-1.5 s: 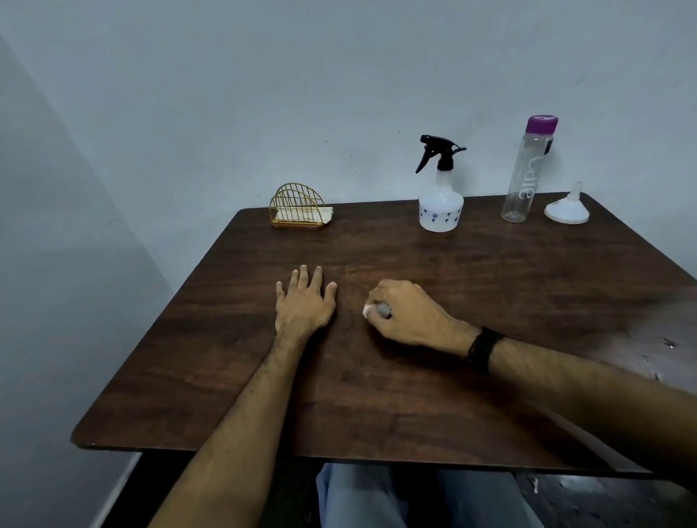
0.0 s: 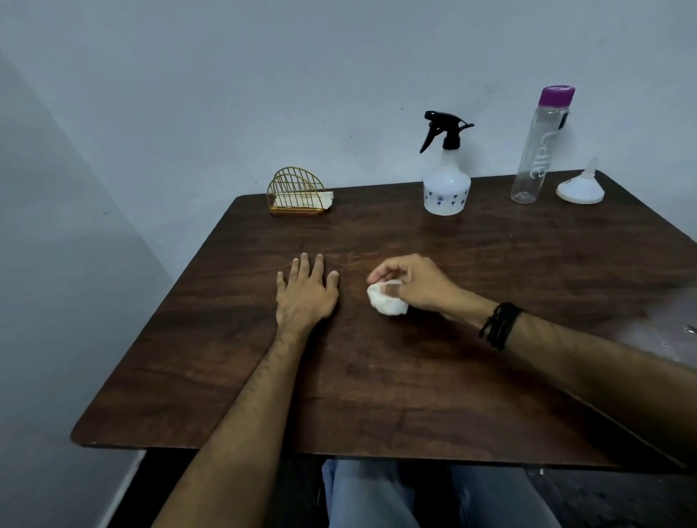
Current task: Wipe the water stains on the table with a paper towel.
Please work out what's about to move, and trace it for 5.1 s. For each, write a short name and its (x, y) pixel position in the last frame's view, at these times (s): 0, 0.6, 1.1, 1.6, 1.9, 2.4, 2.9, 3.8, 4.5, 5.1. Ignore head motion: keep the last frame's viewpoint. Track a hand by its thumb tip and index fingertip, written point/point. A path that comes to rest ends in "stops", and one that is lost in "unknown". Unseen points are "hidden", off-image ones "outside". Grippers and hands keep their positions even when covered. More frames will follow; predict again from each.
crumpled white paper towel: (387, 299) (347, 302) (345, 266) (455, 253) (389, 329) (434, 290) (441, 314) (379, 271) hidden hidden
right hand: (383, 287)/(370, 283) (359, 304)/(351, 308) (349, 274)/(346, 272) (458, 259)/(452, 255) (397, 331)/(390, 332) (453, 287)/(428, 286) (443, 314)/(434, 316) (367, 277)/(359, 273) (386, 240)/(379, 238) (453, 245)/(444, 245)

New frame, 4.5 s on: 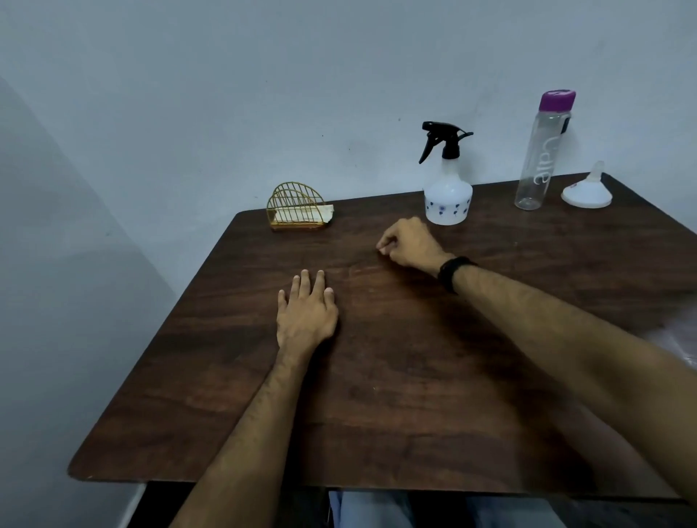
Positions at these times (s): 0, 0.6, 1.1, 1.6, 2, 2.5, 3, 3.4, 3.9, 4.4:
crumpled white paper towel: hidden hidden (442, 308) (424, 327) (409, 343) (388, 365) (448, 330) (491, 304) (638, 334) outside
left hand: (328, 288)/(318, 269) (333, 289)/(319, 271) (332, 289)/(318, 271) (332, 290)/(317, 272) (331, 291)/(316, 273) (331, 290)/(317, 273) (330, 290)/(317, 272) (360, 294)/(326, 276) (481, 311)/(446, 280) (653, 368)/(595, 321)
right hand: (388, 253)/(381, 251) (457, 257)/(448, 256) (429, 317)/(421, 315) (528, 316)/(514, 315) (537, 309)/(523, 308) (381, 372)/(369, 376) (380, 279)/(372, 284) (486, 309)/(477, 311) (684, 341)/(669, 338) outside

